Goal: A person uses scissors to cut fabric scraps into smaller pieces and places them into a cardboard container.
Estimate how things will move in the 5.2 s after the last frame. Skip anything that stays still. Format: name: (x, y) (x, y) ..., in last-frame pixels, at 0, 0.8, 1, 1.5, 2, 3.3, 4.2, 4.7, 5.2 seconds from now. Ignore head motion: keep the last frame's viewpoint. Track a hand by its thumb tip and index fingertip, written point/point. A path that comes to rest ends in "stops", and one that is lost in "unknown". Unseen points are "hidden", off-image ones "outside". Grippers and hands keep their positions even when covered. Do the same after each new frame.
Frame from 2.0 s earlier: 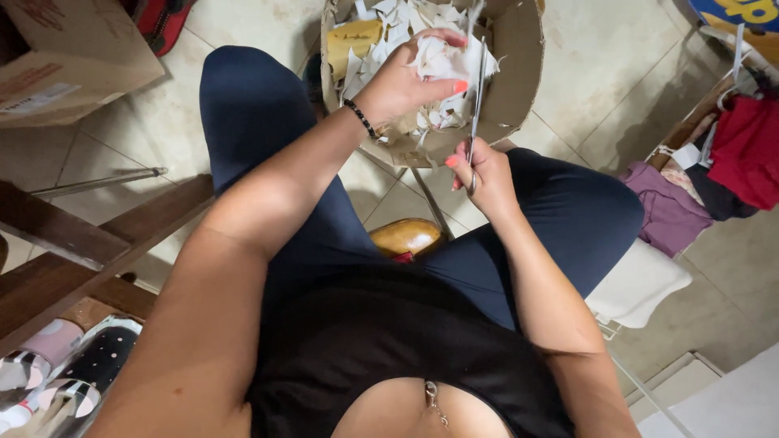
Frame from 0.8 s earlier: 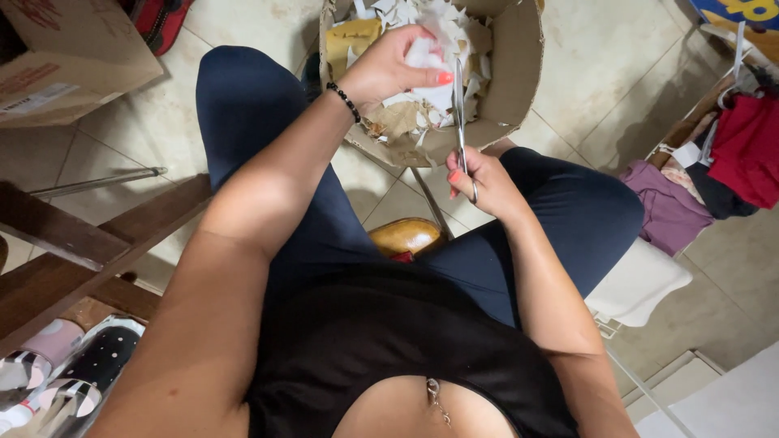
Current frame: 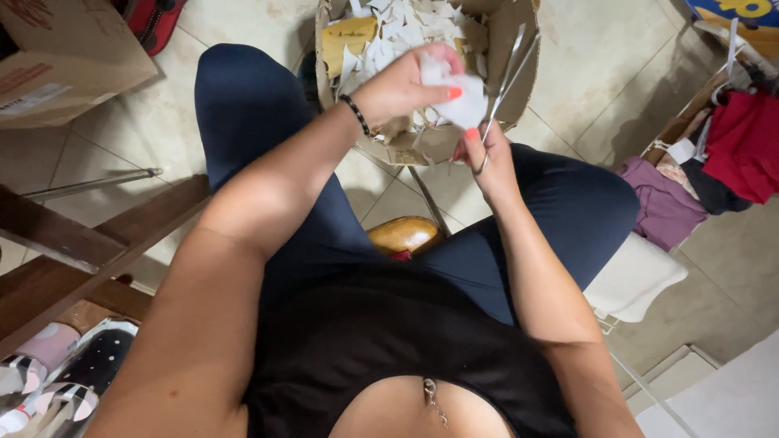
metal scissors: (497, 105) (463, 116) (462, 118) (464, 128) (471, 124) (564, 88) (556, 104) (574, 116) (545, 107)
white fabric scrap: (455, 92) (466, 82) (442, 64) (447, 71) (458, 95) hidden hidden hidden hidden
tan burlap piece: hidden hidden hidden hidden hidden hidden (495, 91) (472, 97) (426, 84)
left hand: (454, 95)/(464, 78) (451, 84)/(453, 73) (450, 74)/(444, 72) (458, 95)/(481, 40) (460, 104)/(457, 110) (402, 82)/(408, 88) (481, 115)/(476, 34) (459, 96)/(427, 106) (429, 47)/(400, 70)
right hand: (469, 128)/(471, 143) (441, 153)/(447, 161) (438, 160)/(454, 169) (457, 172)/(457, 179) (480, 170)/(456, 173) (560, 110)/(527, 133) (481, 124)/(503, 99) (508, 117)/(516, 113) (508, 118)/(497, 137)

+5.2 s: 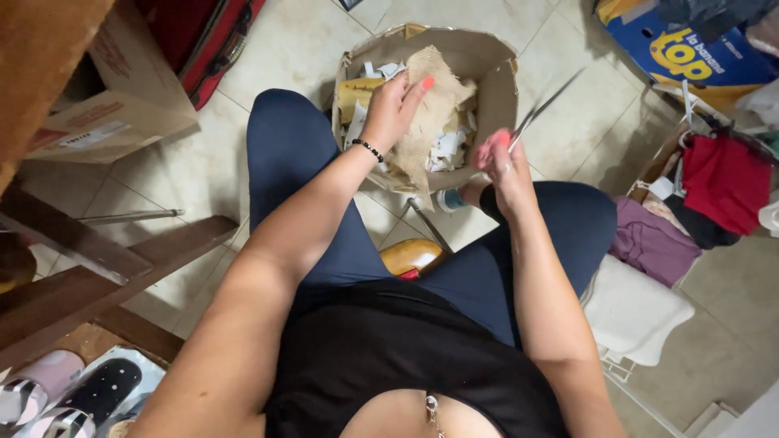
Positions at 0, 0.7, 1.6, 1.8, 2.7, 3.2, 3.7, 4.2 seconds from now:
metal scissors: (526, 124) (455, 146) (456, 151) (461, 145) (513, 141) (530, 136) (563, 202) (627, 326)
tan burlap piece: (426, 112) (435, 122) (427, 117) (428, 127) (436, 147) (428, 146) (439, 136) (439, 135)
left hand: (428, 82)/(404, 102) (433, 100)/(424, 114) (436, 94)/(427, 107) (433, 106)/(416, 119) (434, 133)/(438, 129) (432, 137)/(434, 137) (441, 132)/(433, 113) (444, 117)/(441, 99)
right hand: (496, 134)/(488, 153) (434, 174)/(435, 180) (437, 178)/(441, 192) (440, 175)/(443, 187) (464, 153)/(474, 153) (482, 148)/(486, 150) (613, 348)/(611, 384) (683, 336)/(582, 313)

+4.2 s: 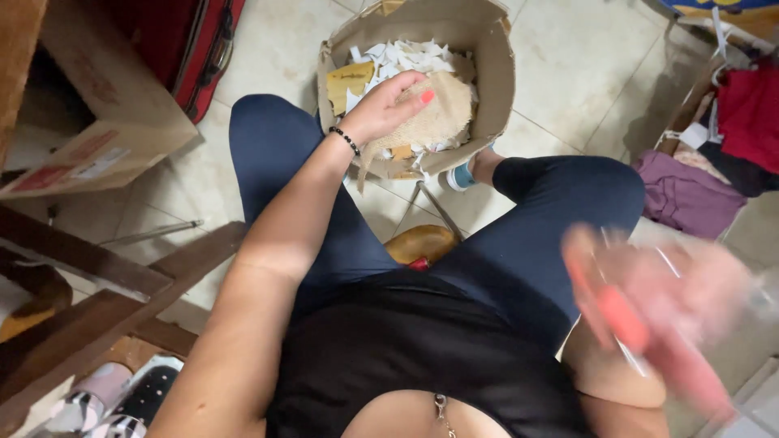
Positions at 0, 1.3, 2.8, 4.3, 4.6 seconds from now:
metal scissors: (633, 310) (466, 169) (451, 158) (458, 142) (482, 122)
tan burlap piece: (428, 114) (422, 136) (432, 126) (419, 132) (424, 146)
left hand: (429, 96)/(426, 76) (442, 140)/(435, 138) (433, 81)/(431, 90) (447, 115)/(409, 109) (452, 145)/(450, 111)
right hand: (693, 321)/(587, 296) (456, 208)/(482, 209) (438, 185)/(452, 193) (445, 183)/(458, 190) (454, 151)/(456, 153)

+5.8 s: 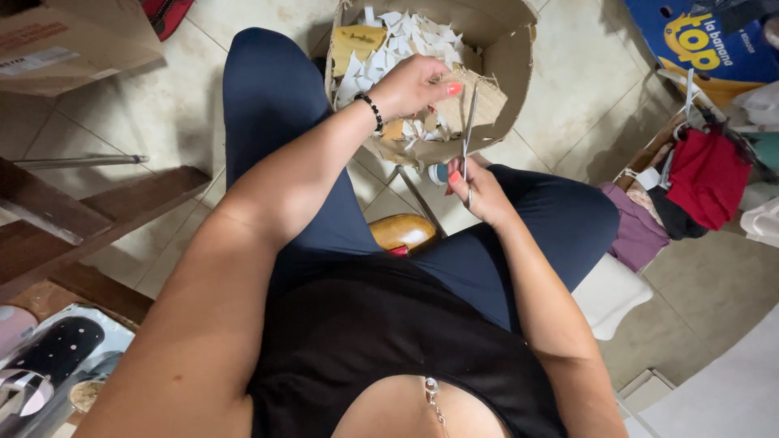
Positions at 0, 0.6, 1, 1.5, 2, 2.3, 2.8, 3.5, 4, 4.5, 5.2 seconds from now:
metal scissors: (466, 146) (463, 147) (465, 144) (464, 151) (468, 141) (465, 152) (470, 138) (472, 135) (504, 116) (527, 116) (461, 133)
tan burlap piece: (466, 101) (460, 80) (459, 86) (454, 94) (449, 108) (458, 78) (465, 83) (452, 109) (449, 137) (465, 117) (452, 80)
left hand: (461, 86)/(438, 97) (456, 77)/(412, 69) (455, 81)/(415, 75) (457, 91)/(445, 96) (460, 104)/(445, 108) (457, 71)/(440, 50) (468, 78)/(464, 85) (465, 107)/(437, 105) (453, 156)/(459, 117) (466, 112)/(461, 112) (449, 89)/(440, 98)
right hand: (448, 173)/(453, 180) (444, 180)/(454, 191) (443, 178)/(455, 189) (448, 182)/(450, 190) (447, 171)/(454, 186) (455, 176)/(447, 190) (445, 171)/(454, 183) (450, 165)/(455, 180) (463, 135)/(466, 144) (485, 128)/(490, 130) (437, 166)/(454, 178)

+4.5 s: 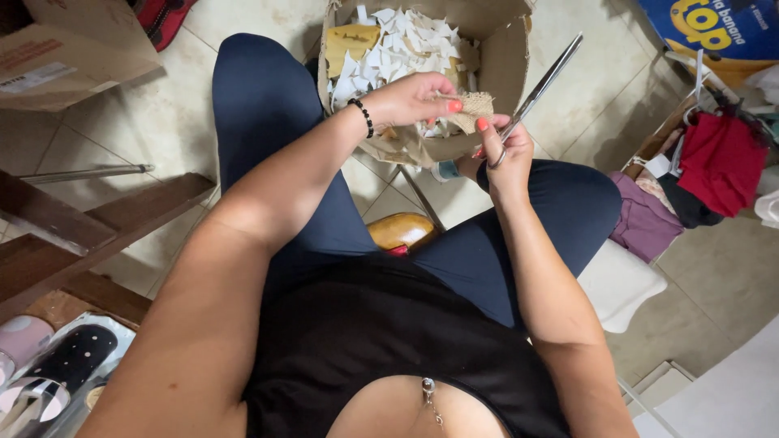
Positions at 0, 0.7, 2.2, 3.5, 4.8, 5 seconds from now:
metal scissors: (523, 108) (456, 129) (456, 136) (463, 137) (450, 146) (465, 138)
tan burlap piece: (460, 112) (444, 74) (427, 116) (430, 84) (412, 106) (412, 109)
left hand: (460, 107)/(455, 107) (442, 84)/(433, 93) (443, 111)/(441, 116) (438, 81)/(427, 56) (429, 120)/(426, 128) (434, 110)/(417, 116)
right hand: (481, 122)/(486, 124) (434, 163)/(451, 174) (441, 175)/(452, 179) (441, 168)/(459, 183) (438, 182)/(452, 191) (448, 168)/(455, 183)

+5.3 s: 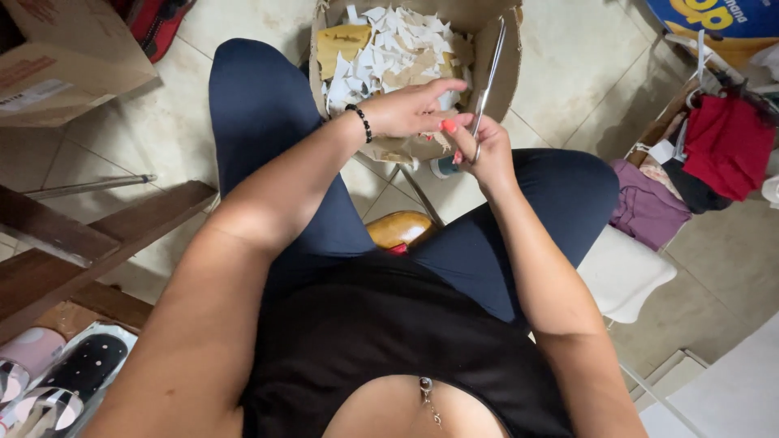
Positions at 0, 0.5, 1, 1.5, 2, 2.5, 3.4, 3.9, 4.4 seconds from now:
metal scissors: (484, 97) (478, 92) (493, 83) (492, 108) (456, 119) (465, 121) (443, 134) (460, 128) (454, 125)
tan burlap piece: (420, 131) (439, 99) (454, 92) (413, 91) (417, 99) (409, 93) (409, 122) (413, 90) (440, 79)
left hand: (453, 122)/(466, 86) (445, 77)/(452, 68) (465, 125)/(457, 81) (423, 63)/(425, 66) (422, 89)/(426, 80) (419, 85)/(421, 85) (433, 115)/(418, 115) (421, 79)/(407, 54) (440, 92)/(426, 51)
right hand: (446, 122)/(447, 129) (442, 121)/(456, 94) (448, 108)/(457, 110) (495, 115)/(465, 144) (441, 155)/(451, 162) (449, 156)/(458, 170) (430, 172)/(444, 174) (445, 159)/(450, 167) (440, 148)/(438, 160)

